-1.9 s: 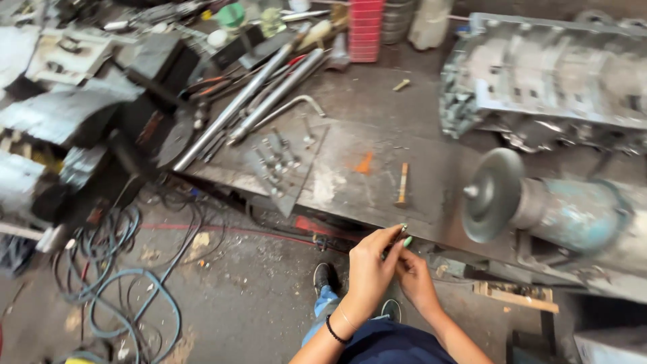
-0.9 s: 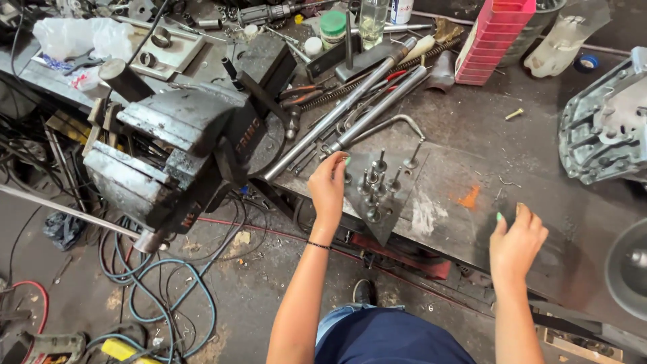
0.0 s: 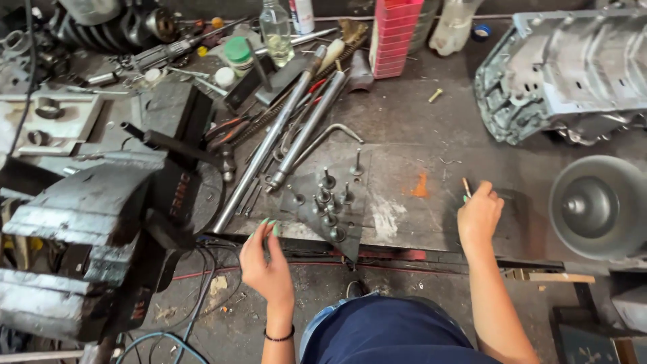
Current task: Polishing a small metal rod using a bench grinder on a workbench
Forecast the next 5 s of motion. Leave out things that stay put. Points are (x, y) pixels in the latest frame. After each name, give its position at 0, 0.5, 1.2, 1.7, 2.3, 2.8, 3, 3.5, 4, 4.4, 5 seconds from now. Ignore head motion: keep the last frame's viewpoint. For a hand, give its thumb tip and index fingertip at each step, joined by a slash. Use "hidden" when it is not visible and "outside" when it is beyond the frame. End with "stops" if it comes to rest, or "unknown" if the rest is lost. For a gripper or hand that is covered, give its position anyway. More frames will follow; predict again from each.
brown-stained engine valve: (467, 190) (439, 210) (432, 242) (433, 236) (421, 250) (504, 279) (558, 297) (604, 297) (593, 267) (590, 256) (587, 255)
left hand: (269, 232)/(265, 224) (304, 240)/(303, 234) (427, 241)/(439, 245) (435, 250)/(437, 238) (410, 266)/(409, 269) (481, 283)/(482, 271) (536, 297)/(532, 283) (583, 302)/(582, 293) (571, 275)/(571, 269) (575, 266)/(574, 259) (571, 262)/(568, 255)
right hand: (473, 203)/(481, 191) (443, 205)/(441, 207) (433, 274)/(441, 254) (470, 237)/(473, 205) (498, 249)/(493, 237) (521, 301)/(538, 259) (578, 316)/(580, 291) (637, 312)/(643, 288) (620, 274)/(631, 255) (621, 265)/(620, 262) (617, 265)/(619, 265)

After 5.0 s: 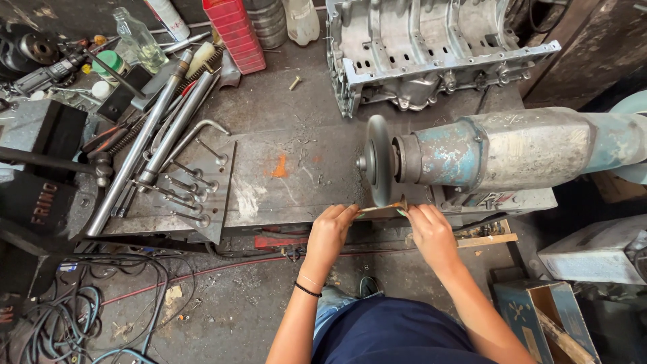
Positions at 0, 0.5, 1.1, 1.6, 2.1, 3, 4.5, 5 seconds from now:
brown-stained engine valve: (382, 207) (374, 209) (369, 209) (366, 211) (366, 211) (383, 209) (370, 211) (367, 212)
left hand: (358, 215)/(360, 209) (352, 215)/(354, 209) (347, 215)/(349, 210) (343, 216)/(345, 211) (342, 217)/(344, 211) (361, 216)/(361, 210) (345, 217)/(345, 212) (342, 219)/(342, 213)
right hand: (405, 211)/(407, 211) (400, 213)/(400, 214) (395, 214)/(396, 215) (391, 215)/(392, 218) (392, 217)/(392, 218) (406, 212)/(408, 211) (395, 216)/(394, 215) (393, 217)/(392, 216)

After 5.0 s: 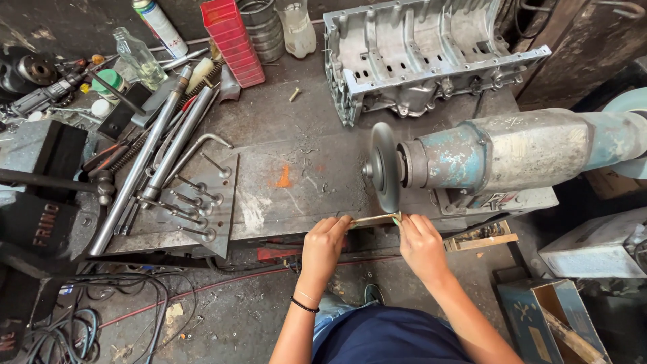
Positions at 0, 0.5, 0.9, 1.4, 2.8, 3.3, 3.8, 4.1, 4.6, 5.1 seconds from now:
brown-stained engine valve: (375, 218) (385, 221) (388, 215) (383, 214) (390, 217) (383, 216) (373, 218) (374, 224) (390, 218) (388, 215)
left hand: (351, 226)/(351, 220) (362, 230)/(362, 225) (366, 222)/(366, 218) (362, 220)/(361, 218) (364, 228)/(368, 223) (356, 225)/(361, 218) (342, 229)/(351, 221) (342, 235)/(351, 227) (365, 228)/(366, 222) (364, 223)/(364, 218)
right hand: (401, 222)/(400, 221) (408, 224)/(410, 221) (414, 217)/(419, 222) (408, 217)/(414, 227) (413, 218)/(417, 215) (407, 219)/(412, 225) (398, 223)/(403, 229) (398, 226)/(403, 232) (416, 225)/(418, 220) (413, 219)/(416, 216)

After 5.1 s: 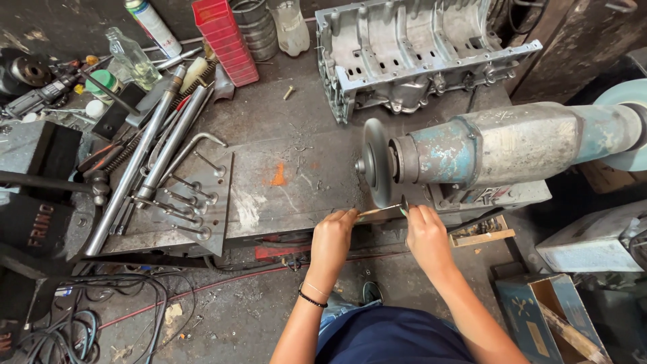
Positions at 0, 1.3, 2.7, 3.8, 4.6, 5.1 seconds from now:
brown-stained engine valve: (381, 210) (382, 216) (370, 226) (379, 210) (371, 225) (383, 214)
left hand: (357, 218)/(358, 213) (358, 226)/(358, 222) (350, 238)/(348, 233) (356, 219)/(355, 217) (349, 237)/(347, 234) (358, 224)/(358, 222)
right hand: (406, 213)/(409, 211) (406, 221)/(408, 220) (397, 225)/(398, 226) (404, 211)/(408, 220) (398, 229)/(401, 232) (406, 216)/(412, 222)

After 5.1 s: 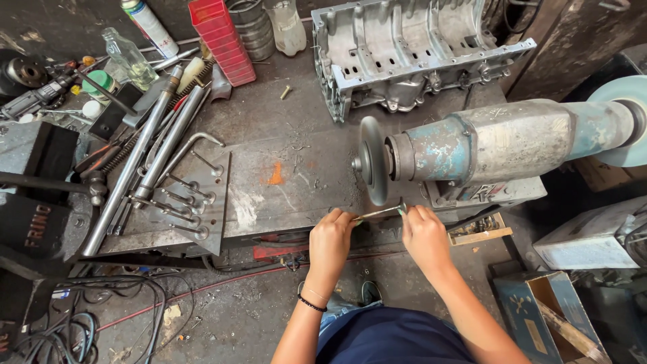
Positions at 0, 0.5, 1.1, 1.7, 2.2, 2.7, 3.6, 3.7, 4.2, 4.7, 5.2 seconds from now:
brown-stained engine valve: (380, 212) (370, 212) (384, 233) (413, 238) (395, 238) (382, 230) (384, 221) stops
left hand: (355, 222)/(355, 221) (348, 220)/(345, 220) (357, 242)/(357, 239) (384, 257)/(387, 246) (383, 255)/(377, 245) (383, 251)/(381, 243) (385, 241)/(386, 232) stops
right hand: (403, 214)/(409, 220) (394, 212)/(398, 216) (388, 261)/(378, 247) (405, 244)/(392, 237) (390, 240)/(380, 240) (380, 239)/(369, 238) (383, 230)/(375, 229) stops

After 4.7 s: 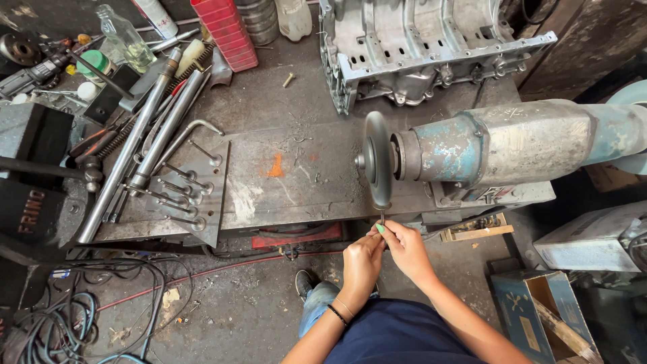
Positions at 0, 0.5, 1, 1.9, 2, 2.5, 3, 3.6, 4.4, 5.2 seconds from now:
brown-stained engine valve: (382, 219) (383, 218) (382, 218) (382, 217) (382, 217) (391, 231) (381, 231) (379, 222) stops
left hand: (383, 242)/(384, 232) (384, 242)/(385, 231) (384, 241)/(385, 231) (385, 240)/(385, 231) (384, 240)/(385, 231) (391, 252)/(392, 242) (382, 252)/(386, 243) (383, 245)/(386, 236) stops
right hand: (380, 229)/(373, 232) (379, 227)/(373, 232) (379, 226)/(372, 231) (379, 225)/(374, 230) (379, 224)/(373, 230) (391, 241)/(382, 239) (382, 240)/(377, 241) (379, 233)/(375, 235) (379, 230)/(374, 236) (378, 228)/(374, 235)

